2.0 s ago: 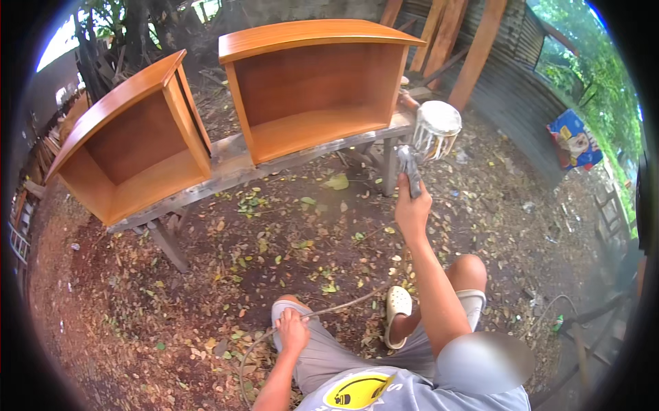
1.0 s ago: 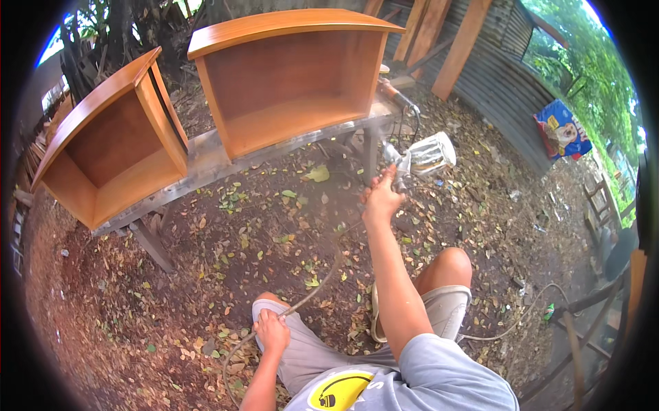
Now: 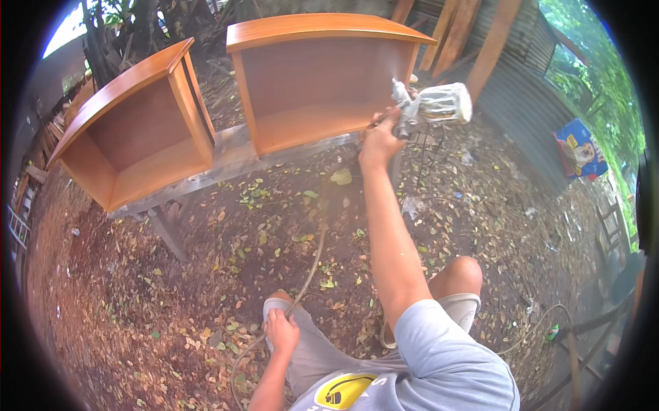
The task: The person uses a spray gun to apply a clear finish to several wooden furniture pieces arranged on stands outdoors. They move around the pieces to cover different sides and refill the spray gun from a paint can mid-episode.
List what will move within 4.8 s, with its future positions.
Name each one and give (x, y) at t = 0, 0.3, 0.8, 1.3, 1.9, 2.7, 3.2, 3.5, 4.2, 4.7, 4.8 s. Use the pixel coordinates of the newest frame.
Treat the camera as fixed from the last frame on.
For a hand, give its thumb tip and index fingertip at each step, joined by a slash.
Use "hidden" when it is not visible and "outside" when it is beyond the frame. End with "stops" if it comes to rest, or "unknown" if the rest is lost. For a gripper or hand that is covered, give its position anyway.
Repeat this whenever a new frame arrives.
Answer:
metal spray gun with paint cup: (417, 109) (458, 132) (457, 178) (431, 187) (524, 119) (483, 99) (465, 103) (479, 75) (453, 31) (429, 39) (426, 44)
long tan air hose: (309, 279) (322, 283) (321, 308) (336, 362) (363, 367) (531, 304) (539, 283) (540, 276) (527, 186) (544, 152) (544, 150)
left hand: (292, 317)/(283, 315) (297, 318)/(288, 315) (288, 327)/(279, 324) (298, 377)/(288, 378) outside (550, 327)/(554, 351) (567, 306)/(571, 321) (572, 297)/(578, 315) (535, 188)/(543, 198) (562, 151)/(572, 154) (562, 149)/(572, 153)
right hand: (397, 108)/(383, 108) (449, 137)/(433, 134) (447, 188)/(436, 192) (428, 208)/(427, 210) (533, 127)/(516, 138) (490, 103)/(492, 115) (469, 106)/(472, 118) (489, 80)/(489, 88) (463, 34)/(463, 41) (441, 40)/(444, 49) (437, 46)/(441, 55)

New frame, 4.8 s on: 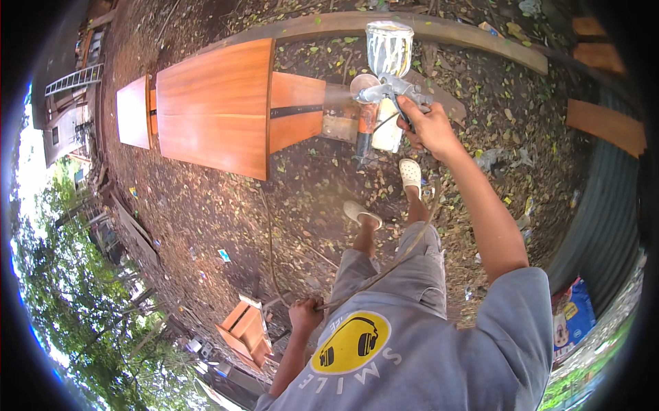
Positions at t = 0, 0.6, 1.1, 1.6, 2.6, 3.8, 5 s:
metal spray gun with paint cup: (391, 79) (384, 77) (405, 57) (390, 88) (161, 208) (129, 195) (189, 183)
long tan air hose: (366, 286) (373, 287) (374, 282) (359, 283) (220, 261) (166, 198) (224, 197)
left hand: (321, 300)/(314, 308) (329, 304)/(324, 313) (328, 300)/(324, 309) (318, 301)/(315, 306) (201, 269)/(201, 274) (153, 199)/(159, 191) (196, 189)/(200, 192)
right hand: (399, 100)/(403, 114) (378, 94)/(385, 109) (411, 78)/(413, 94) (381, 112)/(388, 122) (169, 224)/(172, 215) (134, 210)/(131, 201) (293, 214)/(311, 217)

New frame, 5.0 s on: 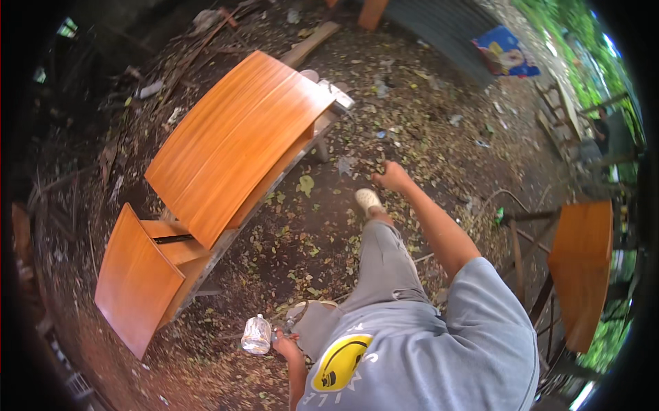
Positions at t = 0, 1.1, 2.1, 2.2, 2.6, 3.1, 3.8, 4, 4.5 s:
metal spray gun with paint cup: (263, 335) (366, 315) (360, 327) (354, 330) (337, 328) (349, 323) (437, 279) (448, 276) (460, 270)
long tan air hose: (309, 304) (367, 273) (362, 280) (364, 274) (342, 248) (338, 285) (408, 220) (420, 217) (421, 210)
orange angle grinder with sanding disc: (313, 79) (389, 109) hidden hidden hidden hidden hidden hidden hidden
varnished wooden drawer: (242, 146) (242, 146) (242, 146) (242, 146) (242, 146) (242, 146) (246, 149) (246, 152) (267, 129)
left hand: (276, 329)/(282, 332) (373, 305)/(383, 305) (364, 314)/(363, 320) (358, 314)/(363, 319) (341, 314)/(343, 311) (355, 302)/(360, 298) (429, 260)/(425, 252) (441, 255)/(438, 249) (452, 253)/(448, 247)
right hand: (372, 177)/(382, 169) (390, 127)/(399, 128) (340, 177)/(341, 168) (356, 176)/(361, 170) (322, 74)/(316, 94) (287, 65)/(289, 88) (279, 78)/(280, 100) (282, 81)/(284, 99) (302, 59)/(305, 78)

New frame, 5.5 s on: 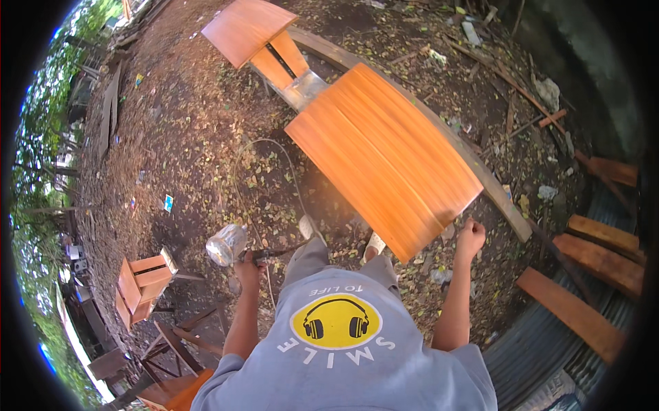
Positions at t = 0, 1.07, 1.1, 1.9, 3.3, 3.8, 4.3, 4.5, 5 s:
metal spray gun with paint cup: (234, 250) (181, 69) (178, 65) (233, 87) (273, 121) (250, 83) (296, 93) (306, 94) (267, 80)
long tan air hose: (297, 245) (256, 171) (263, 175) (234, 121) (214, 99) (226, 93) (221, 95) (221, 94) (230, 90)
left hand: (250, 251)/(253, 254) (234, 191)/(238, 183) (235, 187)/(236, 184) (187, 111)/(183, 113) (193, 81)/(188, 85) (199, 76)/(193, 82) (192, 80)/(184, 86) (190, 80)/(182, 86) (200, 75)/(193, 81)
right hand: (469, 216)/(465, 220) (173, 100)/(199, 73) (170, 91)/(196, 61) (227, 89)/(235, 88) (251, 133)/(259, 134) (235, 97)/(240, 95) (273, 106)/(278, 108) (284, 107)/(289, 108) (248, 95)/(254, 95)

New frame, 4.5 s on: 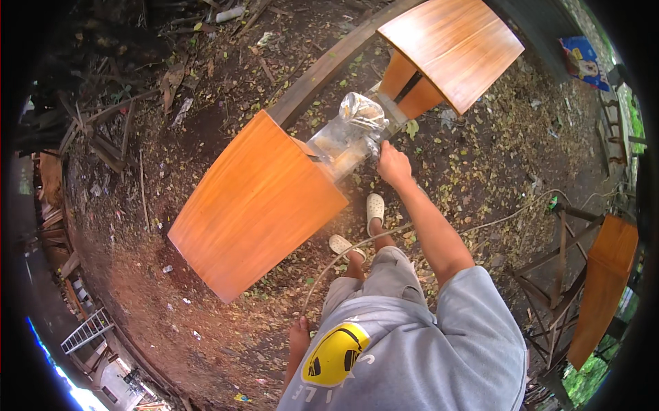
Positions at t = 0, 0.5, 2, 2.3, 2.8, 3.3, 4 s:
metal spray gun with paint cup: (368, 125) (380, 149) (378, 110) (397, 102) (400, 131) (406, 148) (464, 199)
long tan air hose: (327, 267) (325, 253) (377, 286) (365, 291) (380, 299) (382, 301) (392, 313)
left hand: (304, 317)/(309, 330) (297, 301)/(304, 313) (396, 352)/(402, 361) (391, 353)/(397, 360) (395, 352)/(401, 360) (402, 354)/(407, 361) (399, 359)/(402, 363)
right hand: (383, 155)/(384, 148) (397, 179)/(402, 166) (380, 122)/(385, 133) (411, 116)/(403, 129) (409, 147)/(412, 156) (410, 162)/(414, 171) (470, 218)/(459, 215)

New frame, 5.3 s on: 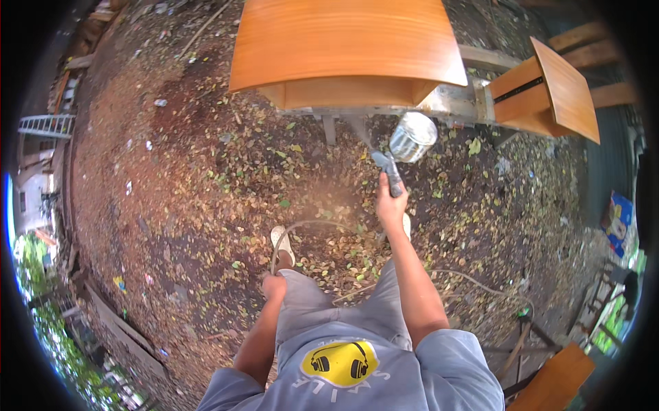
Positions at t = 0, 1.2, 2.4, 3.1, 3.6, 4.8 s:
metal spray gun with paint cup: (398, 156) (338, 124) (382, 137) (352, 134) (404, 151) (361, 136)
long tan air hose: (291, 227) (285, 248) (289, 247) (286, 245) (288, 244) (288, 238)
left hand: (279, 272)/(271, 275) (272, 288)/(257, 289) stops
right hand: (381, 175)/(381, 177) (327, 141)/(329, 149) (360, 154)/(363, 156) (336, 160)/(339, 161) (378, 161)/(377, 161) (340, 157)/(344, 156)

